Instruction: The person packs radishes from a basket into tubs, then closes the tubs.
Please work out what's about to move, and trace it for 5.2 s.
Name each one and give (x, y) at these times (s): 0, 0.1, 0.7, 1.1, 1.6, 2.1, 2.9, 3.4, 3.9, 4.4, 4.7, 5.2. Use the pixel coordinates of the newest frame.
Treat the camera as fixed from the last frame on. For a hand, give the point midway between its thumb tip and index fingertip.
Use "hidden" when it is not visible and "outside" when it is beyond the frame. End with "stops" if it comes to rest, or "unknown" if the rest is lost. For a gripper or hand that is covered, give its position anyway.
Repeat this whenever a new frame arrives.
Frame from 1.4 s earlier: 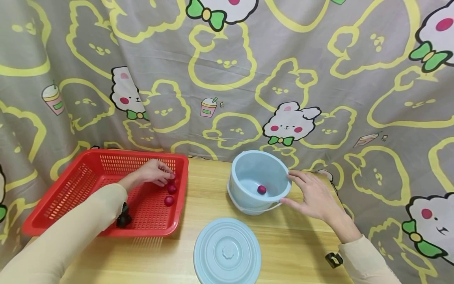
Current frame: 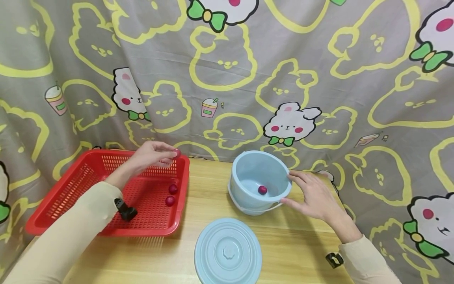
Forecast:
small red radish: (177, 153) (180, 152) (200, 152) (217, 153) (237, 159) (252, 163) (255, 167) (242, 182) stops
left hand: (176, 154) (179, 153) (199, 153) (217, 153) (237, 160) (252, 165) (257, 168) (259, 169) (259, 168) (254, 167) (248, 165) (229, 157)

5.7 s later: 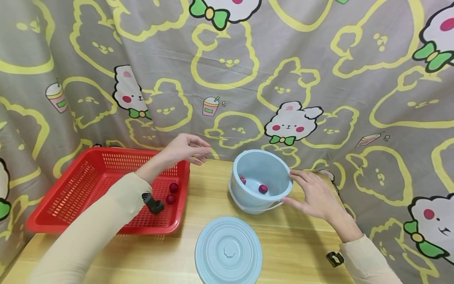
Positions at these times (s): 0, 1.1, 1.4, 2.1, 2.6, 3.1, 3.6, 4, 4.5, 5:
small red radish: (174, 187) (174, 187) (174, 187) (174, 187) (174, 187) (174, 187) (174, 188) (174, 188) (172, 176) (173, 166)
left hand: (209, 150) (176, 160) (173, 165) (171, 175) (172, 183) (175, 187) (177, 188) (176, 187) (172, 177) (175, 167)

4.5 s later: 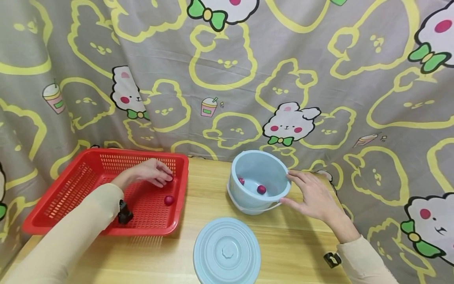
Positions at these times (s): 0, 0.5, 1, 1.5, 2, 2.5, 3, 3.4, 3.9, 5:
small red radish: (170, 177) (172, 166) (183, 161) (199, 158) (215, 159) (230, 161) (246, 161) (252, 166) (253, 170) (254, 192)
left hand: (170, 178) (173, 168) (184, 161) (200, 158) (217, 160) (233, 162) (249, 162) (256, 167) (258, 171) (258, 170)

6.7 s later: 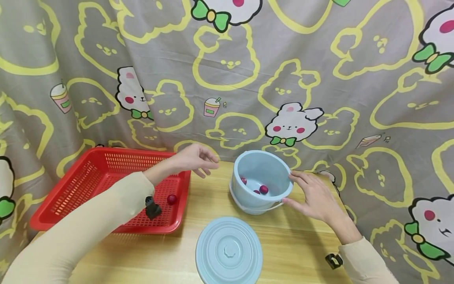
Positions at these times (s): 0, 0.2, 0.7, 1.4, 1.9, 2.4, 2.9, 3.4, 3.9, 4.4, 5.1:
small red radish: (172, 199) (172, 199) (172, 199) (172, 199) (172, 199) (172, 199) (172, 199) (171, 198) (171, 195) (171, 184) (173, 171)
left hand: (218, 167) (209, 168) (186, 169) (171, 167) (171, 178) (173, 186) (174, 192) (174, 198) (173, 195) (172, 184) (174, 169)

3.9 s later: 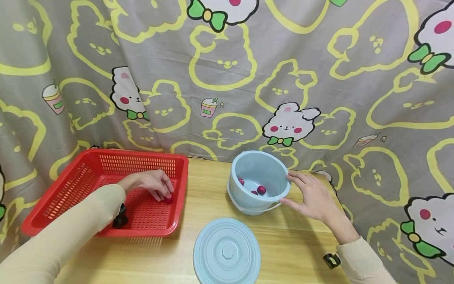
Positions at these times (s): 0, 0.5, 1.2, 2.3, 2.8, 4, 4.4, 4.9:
small red radish: (168, 197) (168, 186) (170, 173) (195, 164) (207, 165) (246, 168) (254, 170) (258, 172)
left hand: (170, 197) (169, 185) (171, 170) (195, 164) (208, 164) (249, 167) (257, 170) (261, 171)

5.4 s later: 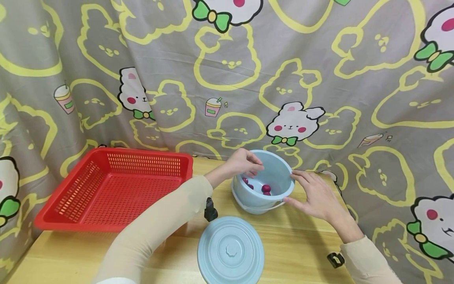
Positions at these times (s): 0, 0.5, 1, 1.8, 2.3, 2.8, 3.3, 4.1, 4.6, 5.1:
left hand: (264, 169) (258, 167) (249, 167) (241, 196) (237, 230) (222, 250) (210, 259) stops
right hand: (289, 188) (290, 188) (290, 188) (284, 206) (271, 235) (263, 249) (258, 256) (257, 258) stops

